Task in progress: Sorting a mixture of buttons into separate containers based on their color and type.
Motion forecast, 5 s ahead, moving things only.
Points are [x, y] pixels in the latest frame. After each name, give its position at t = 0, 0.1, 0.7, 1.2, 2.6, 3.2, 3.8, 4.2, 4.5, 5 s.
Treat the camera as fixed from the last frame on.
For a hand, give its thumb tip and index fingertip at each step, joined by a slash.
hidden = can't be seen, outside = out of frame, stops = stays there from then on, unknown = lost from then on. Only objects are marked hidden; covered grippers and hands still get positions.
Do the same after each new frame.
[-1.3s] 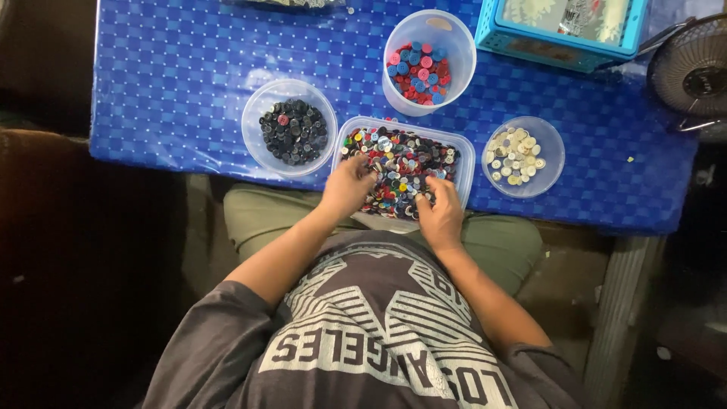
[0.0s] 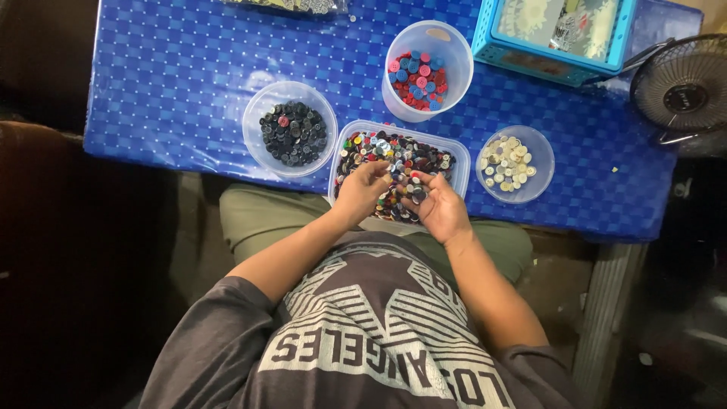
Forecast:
handful of mixed buttons: hidden hidden hidden hidden hidden hidden hidden hidden [410, 168] [410, 186]
left hand: [387, 180]/[387, 165] [389, 181]/[391, 167] [383, 162]/[403, 177] [386, 166]/[406, 176] [400, 184]/[399, 186] [301, 134]/[299, 135] [330, 153]/[329, 144] [374, 194]/[373, 181] [370, 194]/[368, 179] [377, 189]/[380, 172]
right hand: [439, 172]/[413, 173] [438, 173]/[412, 173] [430, 173]/[412, 162] [424, 180]/[423, 163] [434, 175]/[407, 171] [429, 187]/[425, 179] [466, 173]/[433, 160] [429, 167]/[434, 152] [404, 173]/[409, 162] [433, 170]/[408, 169]

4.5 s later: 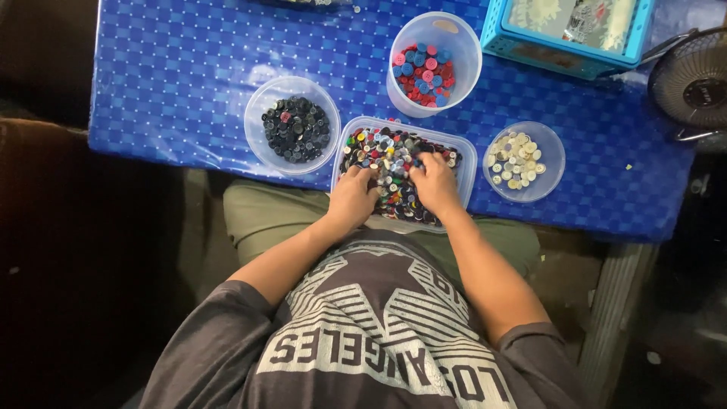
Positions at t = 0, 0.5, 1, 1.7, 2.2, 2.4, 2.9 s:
handful of mixed buttons: [417, 165] [417, 184] [417, 185] [414, 191] [413, 193] stops
left hand: [376, 191]/[374, 176] [383, 187]/[386, 169] [402, 185]/[402, 172] [404, 174]/[401, 174] [397, 164]/[396, 168] [407, 183]/[403, 179] [402, 187]/[399, 187]
right hand: [411, 170]/[417, 158] [441, 168]/[416, 167] [447, 170]/[414, 166] [441, 173]/[409, 170] [440, 175]/[410, 173] [438, 176]/[408, 173] [435, 179]/[403, 174]

